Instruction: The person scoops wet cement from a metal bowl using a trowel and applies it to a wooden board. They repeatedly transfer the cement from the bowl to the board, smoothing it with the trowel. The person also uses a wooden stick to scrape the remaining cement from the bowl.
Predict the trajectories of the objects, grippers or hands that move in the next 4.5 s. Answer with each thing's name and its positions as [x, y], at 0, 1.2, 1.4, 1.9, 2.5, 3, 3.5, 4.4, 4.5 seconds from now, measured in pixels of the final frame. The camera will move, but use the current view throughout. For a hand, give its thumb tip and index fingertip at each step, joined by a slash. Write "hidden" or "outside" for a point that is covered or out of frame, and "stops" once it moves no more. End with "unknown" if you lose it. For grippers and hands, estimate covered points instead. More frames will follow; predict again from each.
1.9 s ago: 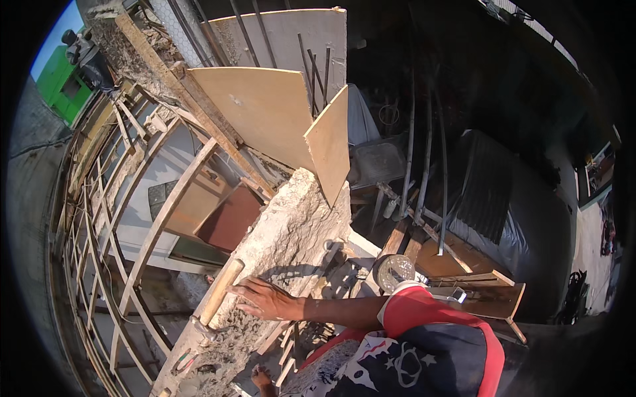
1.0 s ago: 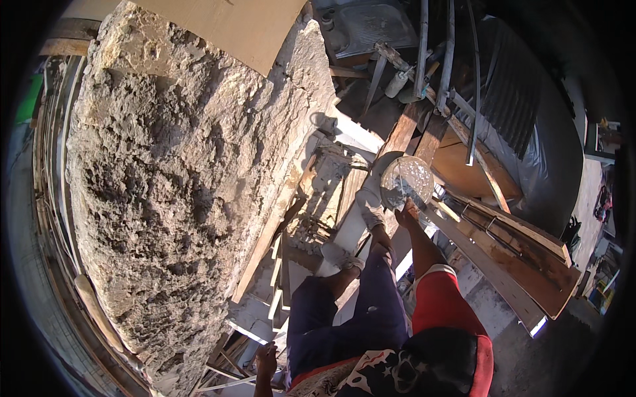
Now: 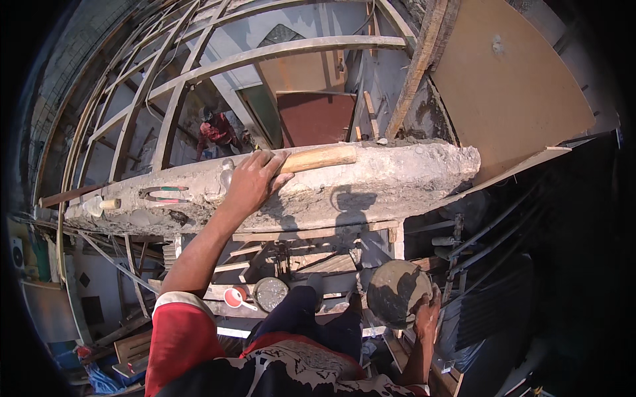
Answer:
round bucket of wet cement: [399, 294] [351, 149] [359, 145] [366, 147] stops
hammer with wooden handle: [298, 161] [135, 210] [128, 178] [147, 157] [145, 166] [143, 172] stops
pointed mason's trowel: [100, 205] [100, 205] [100, 205] [100, 205] [100, 205] [109, 202] [79, 186] [518, 92] [504, 98]
left hand: [288, 173]/[284, 147] [141, 228]/[130, 218] [134, 189]/[127, 186] [153, 166]/[149, 169] [148, 174]/[140, 167] [121, 190]/[118, 209] [94, 185]/[99, 196] [395, 131]/[331, 69] [384, 129]/[320, 74]
right hand: [424, 294]/[431, 282] [408, 63]/[398, 33] [430, 66]/[421, 40] [434, 83]/[441, 56] [426, 40]/[488, 7] [167, 224]/[149, 179] [240, 268]/[218, 235] [536, 163]/[546, 133] [536, 160]/[543, 130]

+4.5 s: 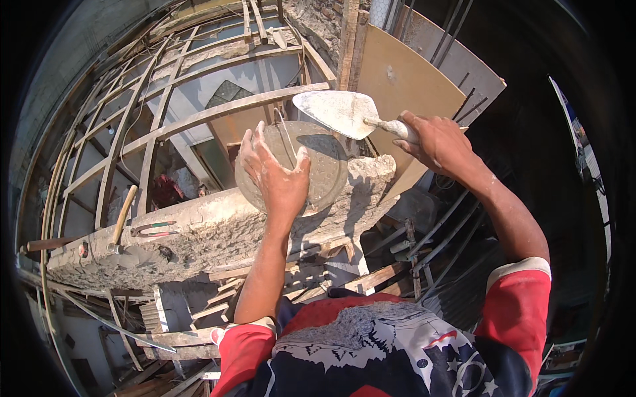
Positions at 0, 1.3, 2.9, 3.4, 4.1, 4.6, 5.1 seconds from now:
pointed mason's trowel: [351, 116] [332, 177] [427, 37] [395, 79] [340, 151] [346, 167] [315, 155]
left hand: [299, 153]/[259, 128] [253, 192]/[251, 182] [251, 192]/[256, 186] [240, 197]/[254, 189] [279, 176]/[283, 178] [269, 169]/[264, 170] [242, 183]/[253, 177]
right hand: [402, 142]/[405, 122] [347, 188]/[355, 175] [449, 39]/[463, 55] [430, 84]/[431, 69] [369, 153]/[368, 141] [367, 173]/[369, 158] [360, 160]/[367, 146]

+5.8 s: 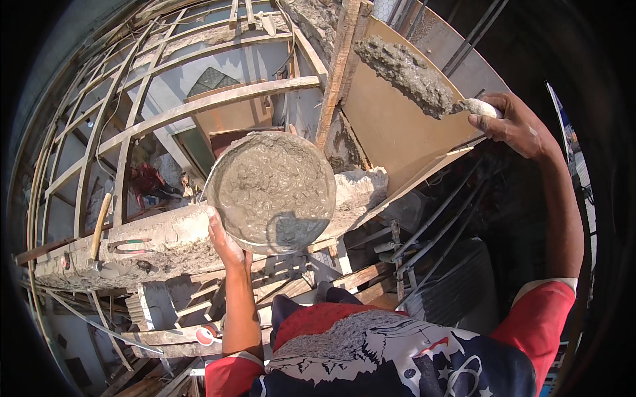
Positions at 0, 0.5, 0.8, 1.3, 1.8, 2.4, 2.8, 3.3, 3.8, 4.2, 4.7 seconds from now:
round bucket of wet cement: [272, 193] [277, 188] [278, 191] [306, 187] [306, 187] [278, 187] [278, 187] [297, 191] [298, 188] [305, 187] [296, 188]
pointed mason's trowel: [422, 86] [489, 73] [429, 79] [345, 194] [351, 207] [406, 69] [448, 23] [335, 139] [346, 179] [348, 179] [332, 175]
left hand: [211, 211]/[223, 195] [213, 207]/[224, 191] [219, 205]/[228, 191] [284, 198]/[264, 179] [279, 195]/[260, 178] [217, 206]/[227, 192] [218, 202]/[230, 186] [260, 201]/[258, 189] [281, 195]/[266, 177] [287, 190]/[269, 171] [248, 190]/[256, 180]
right hand: [473, 119]/[479, 120] [512, 86]/[518, 109] [479, 113]/[484, 93] [373, 204]/[377, 189] [362, 220]/[370, 201] [443, 96]/[448, 109] [467, 36]/[476, 58] [372, 140]/[375, 132] [366, 189]/[371, 173] [374, 192]/[373, 171] [365, 193]/[371, 184]

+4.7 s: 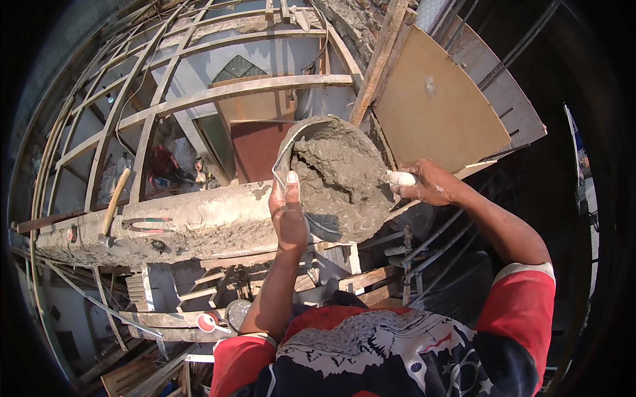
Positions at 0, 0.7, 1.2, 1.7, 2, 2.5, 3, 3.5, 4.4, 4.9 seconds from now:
round bucket of wet cement: [334, 180] [313, 176] [321, 179] [327, 178] [325, 181] [315, 181] [314, 178] [314, 181] [309, 179] [307, 184]
pointed mason's trowel: [366, 171] [473, 41] [391, 148] [374, 197] [376, 197] [342, 176] [345, 169] [353, 137] [345, 160] [373, 250]
left hand: [287, 177]/[292, 169] [257, 179]/[267, 169] [274, 180]/[274, 174] [293, 181]/[293, 175] [287, 192]/[290, 189] [264, 190]/[266, 186] [254, 189]/[261, 182] [257, 186]/[267, 178] [257, 180]/[270, 173] [269, 183]/[273, 172]
right hand: [397, 190]/[402, 183] [489, 50]/[496, 72] [431, 150]/[435, 142] [394, 208]/[396, 191] [389, 207]/[396, 187] [375, 196]/[384, 179] [396, 182]/[397, 162] [407, 131]/[401, 121] [401, 167]/[399, 150] [429, 260]/[432, 239]

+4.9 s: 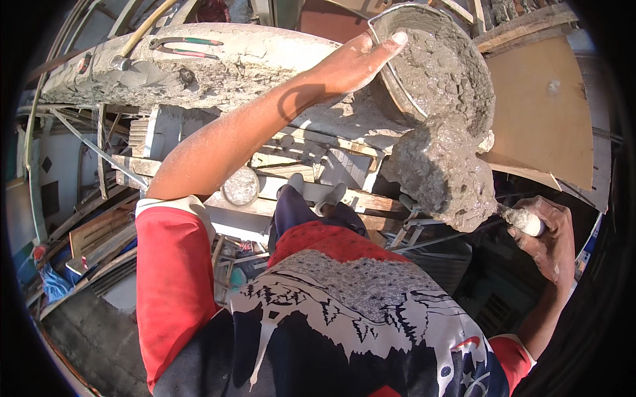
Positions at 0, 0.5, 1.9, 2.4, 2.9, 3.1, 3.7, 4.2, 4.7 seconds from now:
round bucket of wet cement: [433, 74] [432, 81] [449, 88] [417, 78] [423, 79] [425, 77] [466, 100] [457, 95] [422, 80]
pointed mason's trowel: [459, 186] [319, 165] [476, 139] [562, 91] hidden [599, 96] [484, 142] [475, 150] [553, 79]
left hand: [404, 44]/[389, 41] [412, 45]/[380, 41] [415, 70]/[401, 56] [359, 52]/[362, 45] [366, 49]/[370, 44] [376, 48]/[377, 41] [447, 93]/[432, 60] [429, 72]/[412, 64] [361, 52]/[364, 48]
right hand: [508, 232]/[517, 215] [353, 177]/[361, 164] [484, 157]/[490, 144] [582, 148]/[572, 144] unknown

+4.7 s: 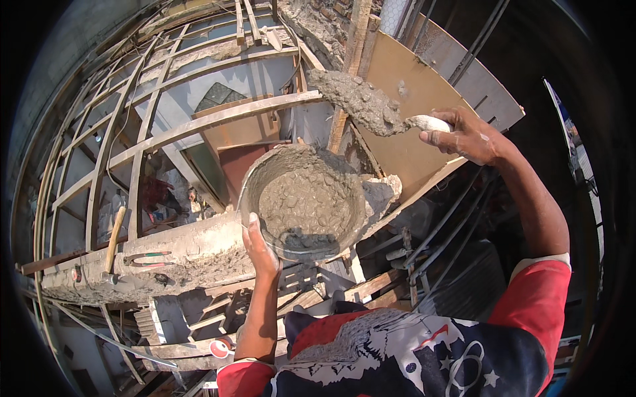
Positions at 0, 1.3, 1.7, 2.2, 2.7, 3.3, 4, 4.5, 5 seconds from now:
round bucket of wet cement: [302, 202] [327, 199] [325, 198] [316, 198] [302, 198] [303, 200] [329, 200] [331, 202] [305, 199]
pointed mason's trowel: [373, 109] [369, 203] [359, 220] [348, 186] [472, 77] [471, 83] [370, 207] [377, 225] [351, 180]
left hand: [249, 219]/[253, 209] [303, 210]/[290, 197] [305, 214]/[295, 208] [273, 215]/[276, 213] [245, 211]/[254, 197] [257, 211]/[260, 201] [305, 218]/[301, 226] [310, 216]/[302, 206] [256, 215]/[258, 205]
right hand: [424, 137]/[430, 137] [395, 205]/[396, 197] [378, 233]/[380, 211] [391, 209]/[395, 194] [500, 104]/[505, 121] [500, 109]/[500, 123] [391, 214]/[391, 198] [391, 237]/[393, 223] [398, 199]/[402, 188]

